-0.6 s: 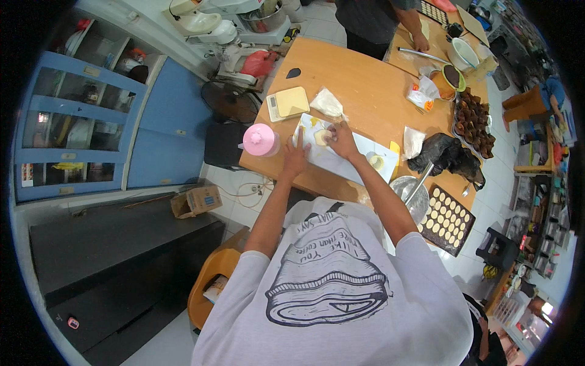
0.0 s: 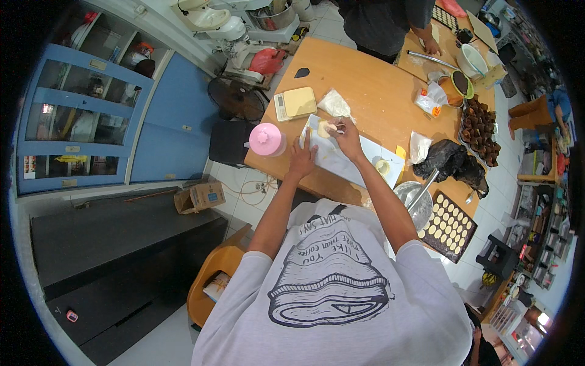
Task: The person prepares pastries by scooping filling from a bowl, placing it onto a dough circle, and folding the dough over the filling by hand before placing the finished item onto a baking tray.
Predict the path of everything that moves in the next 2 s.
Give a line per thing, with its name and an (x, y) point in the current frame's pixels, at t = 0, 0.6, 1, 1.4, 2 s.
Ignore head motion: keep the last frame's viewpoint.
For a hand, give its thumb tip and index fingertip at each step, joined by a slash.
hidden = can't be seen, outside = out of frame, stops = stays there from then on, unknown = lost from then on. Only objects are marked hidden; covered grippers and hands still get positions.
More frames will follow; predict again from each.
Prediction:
flat round piece of pale dough: (325, 129) (329, 143) (356, 141) (347, 145) (345, 163)
right hand: (328, 136)/(329, 125) (333, 154)/(330, 141) (363, 143)/(358, 143) (344, 159)/(346, 141) (353, 161)/(352, 151)

